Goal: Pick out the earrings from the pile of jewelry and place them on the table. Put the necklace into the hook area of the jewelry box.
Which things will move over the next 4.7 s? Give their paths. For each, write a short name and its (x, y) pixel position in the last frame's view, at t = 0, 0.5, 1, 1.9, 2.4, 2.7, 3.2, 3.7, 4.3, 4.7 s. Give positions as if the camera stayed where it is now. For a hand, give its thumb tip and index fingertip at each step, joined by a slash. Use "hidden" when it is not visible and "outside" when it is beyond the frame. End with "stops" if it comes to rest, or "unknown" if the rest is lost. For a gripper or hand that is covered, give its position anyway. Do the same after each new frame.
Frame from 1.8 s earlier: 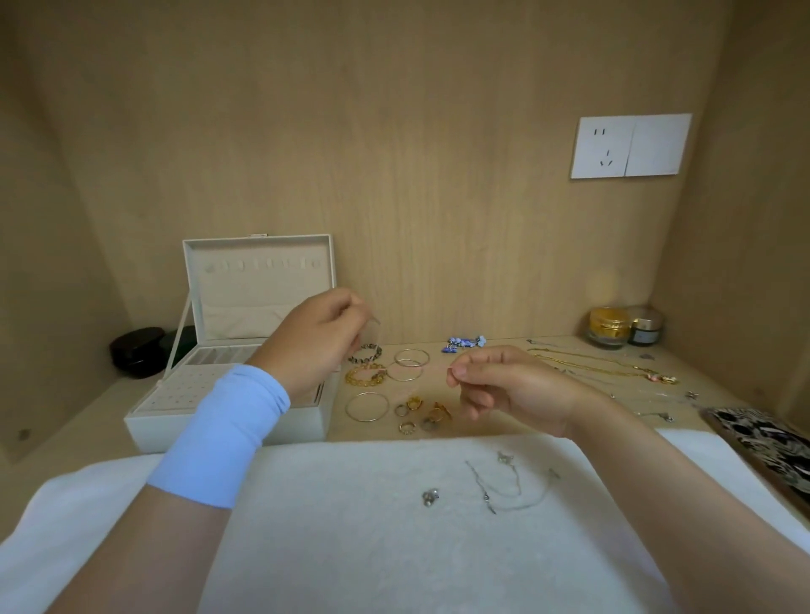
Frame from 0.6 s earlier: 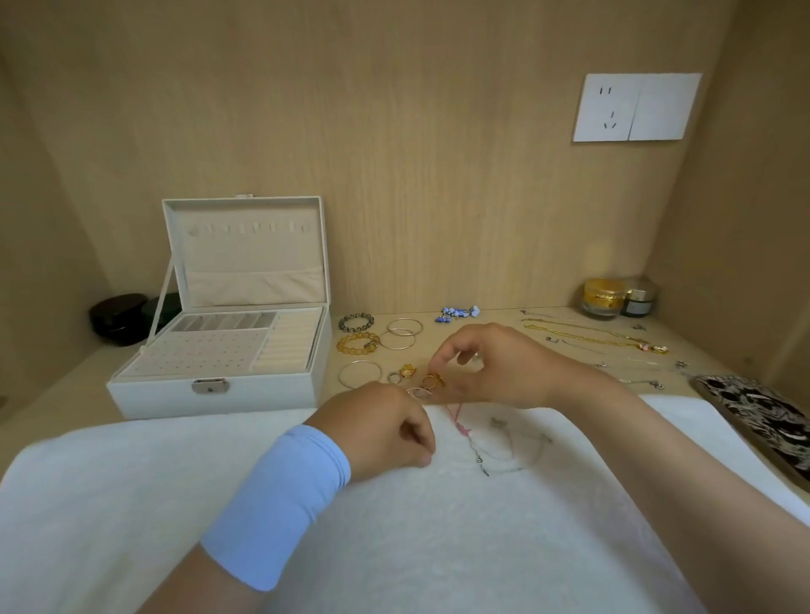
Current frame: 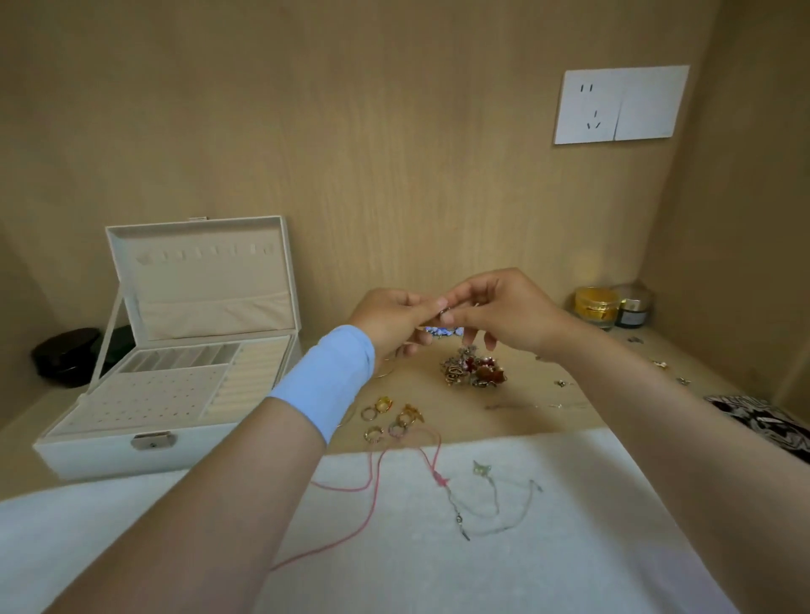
pink cord necklace with pendant: (373, 496) (373, 496) (365, 515) (314, 495) (188, 378) (172, 316) (227, 334) (233, 340) (268, 341) (272, 343)
small silver earring: (444, 313) (461, 358) hidden hidden hidden hidden hidden hidden hidden hidden
left hand: (443, 299)/(441, 311) (419, 372)/(417, 378) (386, 471)/(379, 470) (322, 333)/(324, 342) (29, 208)/(28, 213) (107, 184)/(126, 165) (191, 221)/(199, 228) (203, 227)/(202, 233) (247, 238)/(250, 254) (256, 265)/(256, 282)
right hand: (443, 319)/(442, 312) (464, 361)/(465, 366) (426, 465)/(452, 458) (356, 309)/(361, 329) (233, 234)/(218, 247) (118, 177)/(121, 202) (187, 200)/(206, 225) (209, 240)/(216, 245) (273, 230)/(278, 246) (274, 253)/(283, 266)

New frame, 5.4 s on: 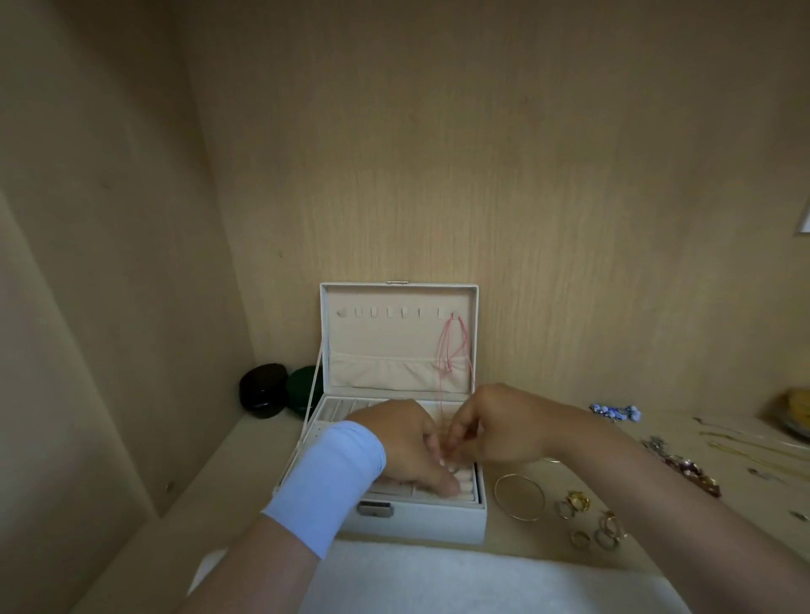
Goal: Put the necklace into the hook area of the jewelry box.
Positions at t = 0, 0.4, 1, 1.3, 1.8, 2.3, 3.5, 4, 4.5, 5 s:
pink cord necklace with pendant: (449, 373) (452, 357) (451, 349) (447, 351) (448, 359) (454, 338) stops
left hand: (456, 489)/(433, 471) (454, 409)/(450, 412) (432, 370)/(434, 351) (428, 368)/(429, 360) (431, 365)/(441, 359) (428, 367)/(439, 357) (429, 368)/(424, 344) (433, 363)/(436, 345) (366, 408)/(374, 390) (373, 395)/(383, 393)
right hand: (452, 456)/(447, 454) (456, 395)/(457, 408) (449, 329)/(448, 322) (443, 336)/(436, 325) (450, 353)/(445, 364) (454, 359)/(460, 367) (451, 366)/(443, 363) (470, 360)/(440, 356) (435, 399)/(423, 401) (422, 385)/(419, 386)

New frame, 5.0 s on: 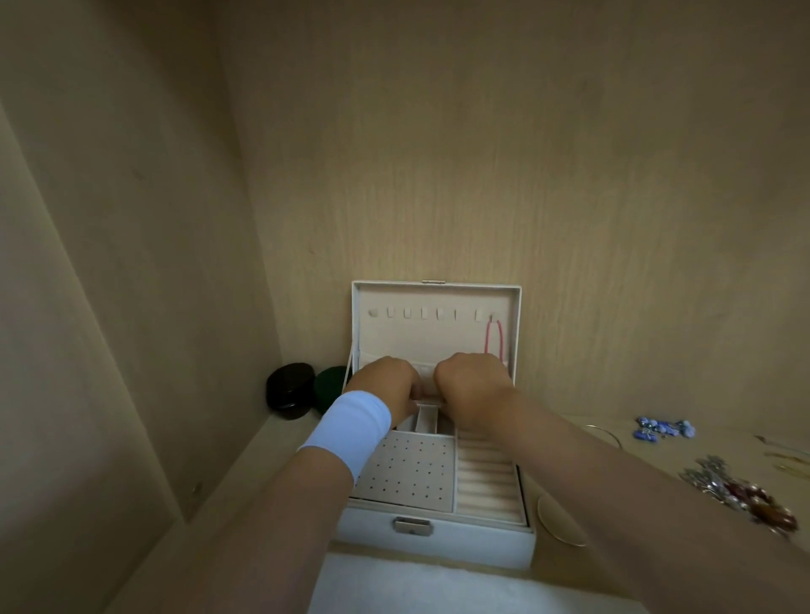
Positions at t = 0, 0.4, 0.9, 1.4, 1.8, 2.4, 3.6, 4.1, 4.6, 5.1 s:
jewelry box insert tray: (427, 462) (429, 458) (430, 459) (432, 441) (446, 435) outside outside stops
yellow bead bracelet: (546, 462) (546, 462) (546, 462) (546, 462) (546, 462) (546, 462) (551, 446) (528, 432) (483, 487) (484, 491)
left hand: (405, 400)/(415, 398) (407, 394)/(413, 392) (406, 395)/(412, 392) (415, 370)/(418, 371) (419, 355)/(432, 356) (456, 577)/(476, 569) (539, 432)/(537, 402) (515, 406)/(510, 397) (471, 478)/(473, 478) (518, 418)/(520, 430)
right hand: (457, 392)/(454, 392) (461, 391)/(458, 397) (461, 388)/(448, 391) (464, 378)/(451, 380) (458, 355)/(446, 358) (501, 583)/(483, 584) (562, 436)/(562, 433) (521, 408)/(514, 387) (474, 478)/(477, 477) (545, 426)/(539, 428)

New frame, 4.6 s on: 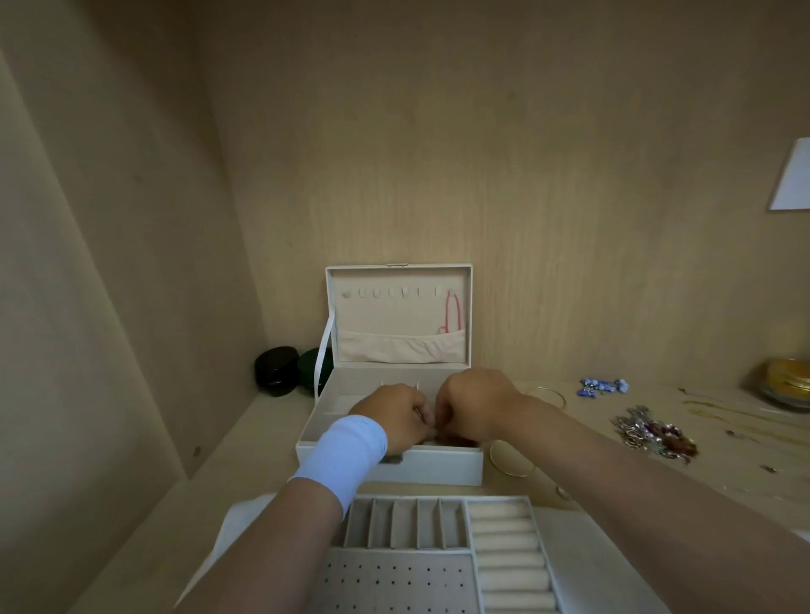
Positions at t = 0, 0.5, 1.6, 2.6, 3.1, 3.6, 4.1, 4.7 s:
dark bead bracelet: (490, 388) (490, 389) (444, 377) hidden hidden hidden hidden (437, 404)
large thin metal bangle: (511, 458) (511, 458) (511, 458) (512, 456) (499, 405) (354, 418) (351, 427) (348, 442)
left hand: (431, 426)/(433, 427) (472, 377)/(475, 388) (433, 378)/(434, 373) (498, 413)/(504, 415) (485, 389)/(498, 386) (341, 405)/(351, 399) (360, 404)/(367, 403) (535, 393)/(541, 387)
right hand: (435, 427)/(438, 428) (498, 385)/(495, 388) (451, 358)/(448, 357) (522, 429)/(523, 425) (512, 389)/(516, 391) (374, 396)/(363, 405) (374, 399)/(365, 405) (560, 401)/(559, 413)

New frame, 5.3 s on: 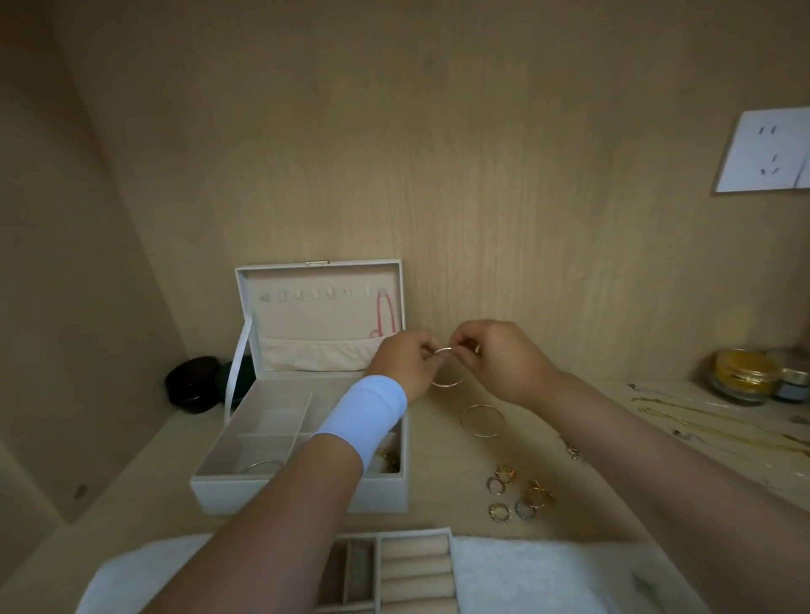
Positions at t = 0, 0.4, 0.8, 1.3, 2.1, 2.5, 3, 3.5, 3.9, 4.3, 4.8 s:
jewelry box insert tray: (370, 589) (370, 589) (370, 589) (370, 589) (370, 589) (370, 589) (370, 589) (370, 589) (370, 589) (349, 604) (326, 555)
thin metal bangle: (447, 367) (300, 393) (271, 416) (273, 419) stops
thin metal bangle: (481, 420) (481, 420) (481, 420) (481, 420) (469, 411) (347, 378) (282, 416) (284, 438) hidden hidden hidden
left hand: (443, 353)/(445, 356) (301, 376)/(303, 369) (265, 412)/(284, 390) (345, 378)/(358, 376) (458, 406)/(463, 399) (339, 361)/(333, 361) (265, 426)/(282, 387) (272, 426)/(279, 436) (265, 434)/(272, 422) outside/(252, 559) outside/(224, 607)
right hand: (459, 351)/(456, 354) (317, 365)/(315, 375) (286, 397)/(284, 404) (375, 355)/(370, 362) (472, 401)/(478, 402) (351, 355)/(346, 359) (284, 398)/(286, 402) (286, 422)/(289, 435) (300, 416)/(287, 416) outside/(367, 553) outside/(322, 595)

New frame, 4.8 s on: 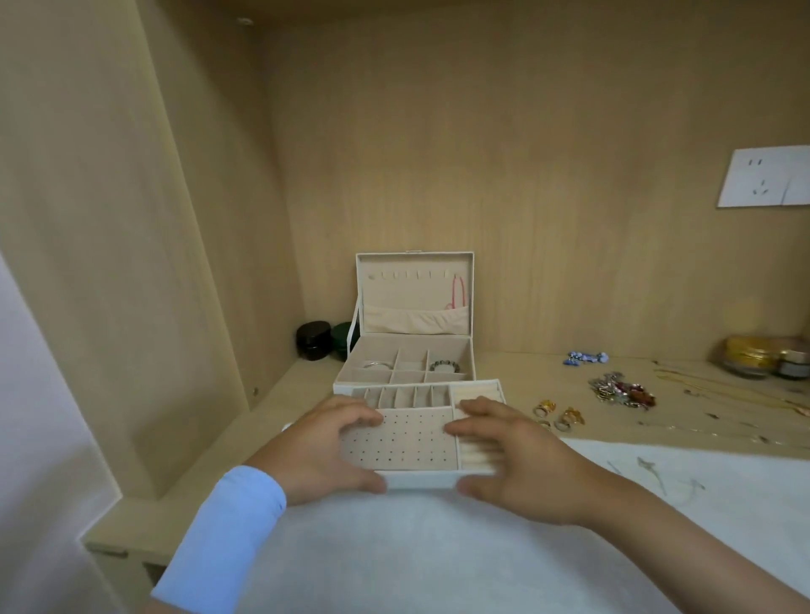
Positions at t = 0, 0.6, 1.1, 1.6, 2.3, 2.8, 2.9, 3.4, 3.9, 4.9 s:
white jewelry box: (410, 335) (410, 335) (411, 336) (463, 337) stops
jewelry box insert tray: (424, 434) (408, 361) (408, 364) (462, 364) (472, 359) stops
gold ring: (547, 406) (547, 406) (547, 406) (548, 405) (551, 402) (535, 343) (525, 337) (505, 347) stops
ornate gold ring: (572, 415) (572, 415) (572, 415) (572, 415) (572, 415) (572, 415) (572, 415) (572, 415) (572, 415) (526, 333)
left hand: (389, 489)/(387, 419) (384, 378)/(385, 358) (386, 377)/(378, 357) (447, 382)/(432, 354) (540, 372)/(542, 367) (541, 348)/(541, 341) (528, 340)/(528, 331) (505, 347)/(506, 344) (505, 346)/(502, 351) (523, 335)/(525, 324)
right hand: (456, 482)/(442, 418) (429, 379)/(422, 351) (423, 378)/(431, 352) (488, 393)/(493, 360) (554, 400)/(562, 408) (537, 349)/(542, 348) (523, 341)/(527, 339) (506, 349)/(506, 346) (525, 342)/(515, 339) (523, 333)/(529, 331)

